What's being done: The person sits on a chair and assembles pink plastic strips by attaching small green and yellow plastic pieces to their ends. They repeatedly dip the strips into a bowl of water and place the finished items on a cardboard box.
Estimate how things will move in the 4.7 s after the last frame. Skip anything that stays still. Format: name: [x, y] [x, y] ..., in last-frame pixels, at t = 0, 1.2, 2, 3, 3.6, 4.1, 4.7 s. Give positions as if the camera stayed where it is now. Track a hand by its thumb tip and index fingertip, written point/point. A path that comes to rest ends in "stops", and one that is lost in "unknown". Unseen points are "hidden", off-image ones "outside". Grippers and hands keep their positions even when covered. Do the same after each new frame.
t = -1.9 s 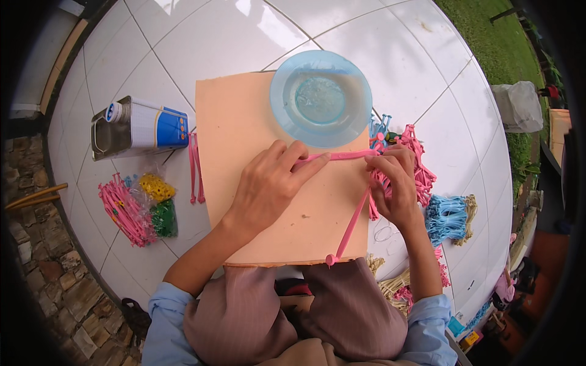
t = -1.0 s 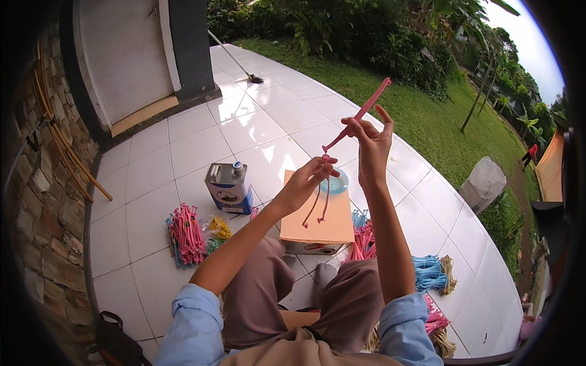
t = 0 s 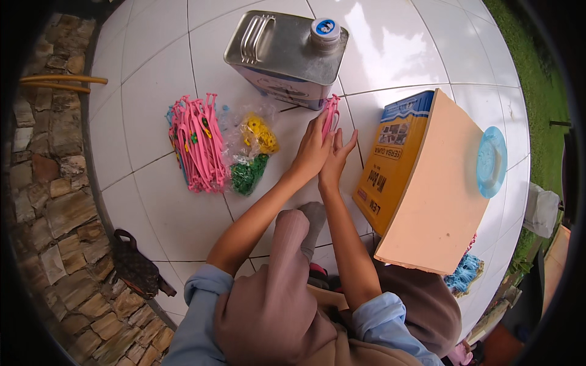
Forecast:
pair of pink plastic strips: hidden [454, 228] [508, 267] [516, 283] [510, 304] [501, 303] [516, 287]
left hand: [332, 131]/[326, 108] [447, 231]/[450, 225] [500, 268]/[503, 259] [512, 285]/[514, 274] [498, 301]/[501, 288] [508, 313]/[506, 301] [516, 291]/[507, 289]
right hand: [330, 146]/[354, 132] [455, 236]/[468, 223] [497, 274]/[510, 277] [518, 327]/[531, 310] unknown

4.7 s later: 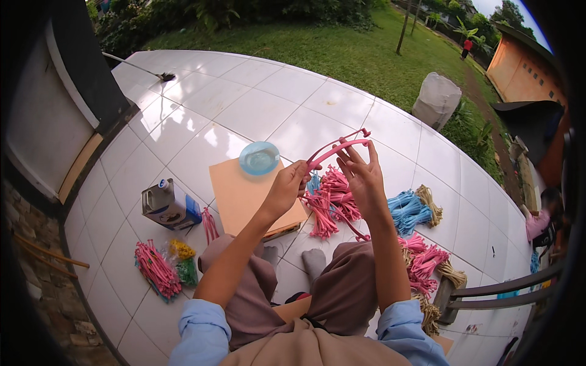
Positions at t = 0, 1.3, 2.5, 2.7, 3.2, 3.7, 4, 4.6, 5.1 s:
pair of pink plastic strips: [319, 162] [326, 156] [307, 180] [302, 176] [295, 177] [280, 178] stops
left hand: [307, 163]/[319, 172] [289, 143]/[288, 132] [304, 180]/[299, 177] [289, 176]/[286, 172] [270, 185]/[275, 174] [262, 199]/[269, 182] [261, 200]/[268, 184] [262, 202]/[268, 185] [258, 198]/[269, 184]
right hand: [351, 164]/[369, 141] [334, 158]/[339, 133] [304, 178]/[312, 163] [307, 185]/[307, 166] [305, 178]/[307, 153] [294, 180]/[293, 155] [294, 183]/[292, 160] [299, 184]/[295, 165] [299, 185]/[290, 171]

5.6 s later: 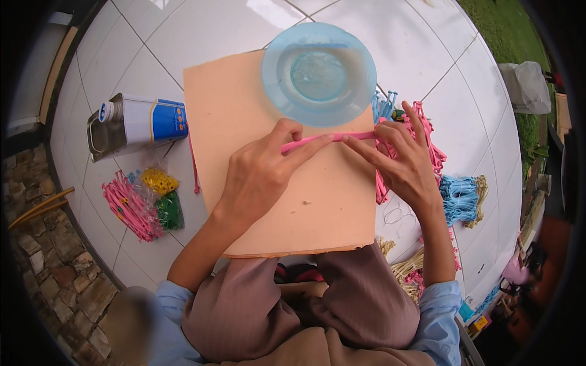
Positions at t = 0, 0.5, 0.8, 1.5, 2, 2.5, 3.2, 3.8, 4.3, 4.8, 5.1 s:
pair of pink plastic strips: [348, 136] [347, 135] [353, 138] hidden [482, 188] [474, 303] [476, 349] [492, 310] [468, 267] [498, 291] [443, 208]
right hand: [380, 147]/[345, 136] [382, 147]/[349, 138] [380, 149]/[389, 128] unknown

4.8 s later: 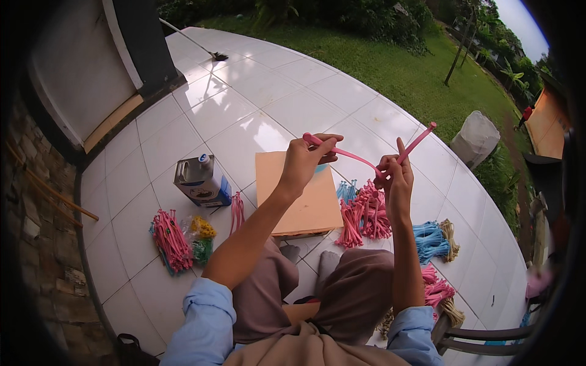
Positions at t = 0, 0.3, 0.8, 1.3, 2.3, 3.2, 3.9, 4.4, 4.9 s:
pair of pink plastic strips: [375, 170] [353, 176] [331, 188] [331, 186] [328, 187] [323, 191] [328, 189] [369, 200] [257, 124]
left hand: [333, 139]/[338, 139] [319, 171]/[316, 169] [301, 193]/[303, 191] [299, 193]/[301, 190] [293, 193]/[309, 192] [293, 193]/[309, 192] [294, 195]/[309, 193] [323, 187]/[320, 176] [254, 169]/[254, 162]
right hand: [391, 158]/[396, 141] [368, 168]/[384, 140] [340, 187]/[356, 157] [337, 184]/[350, 157] [337, 189]/[337, 167] [342, 196]/[327, 191] [338, 189]/[342, 175] [377, 199]/[392, 181] [265, 120]/[297, 97]

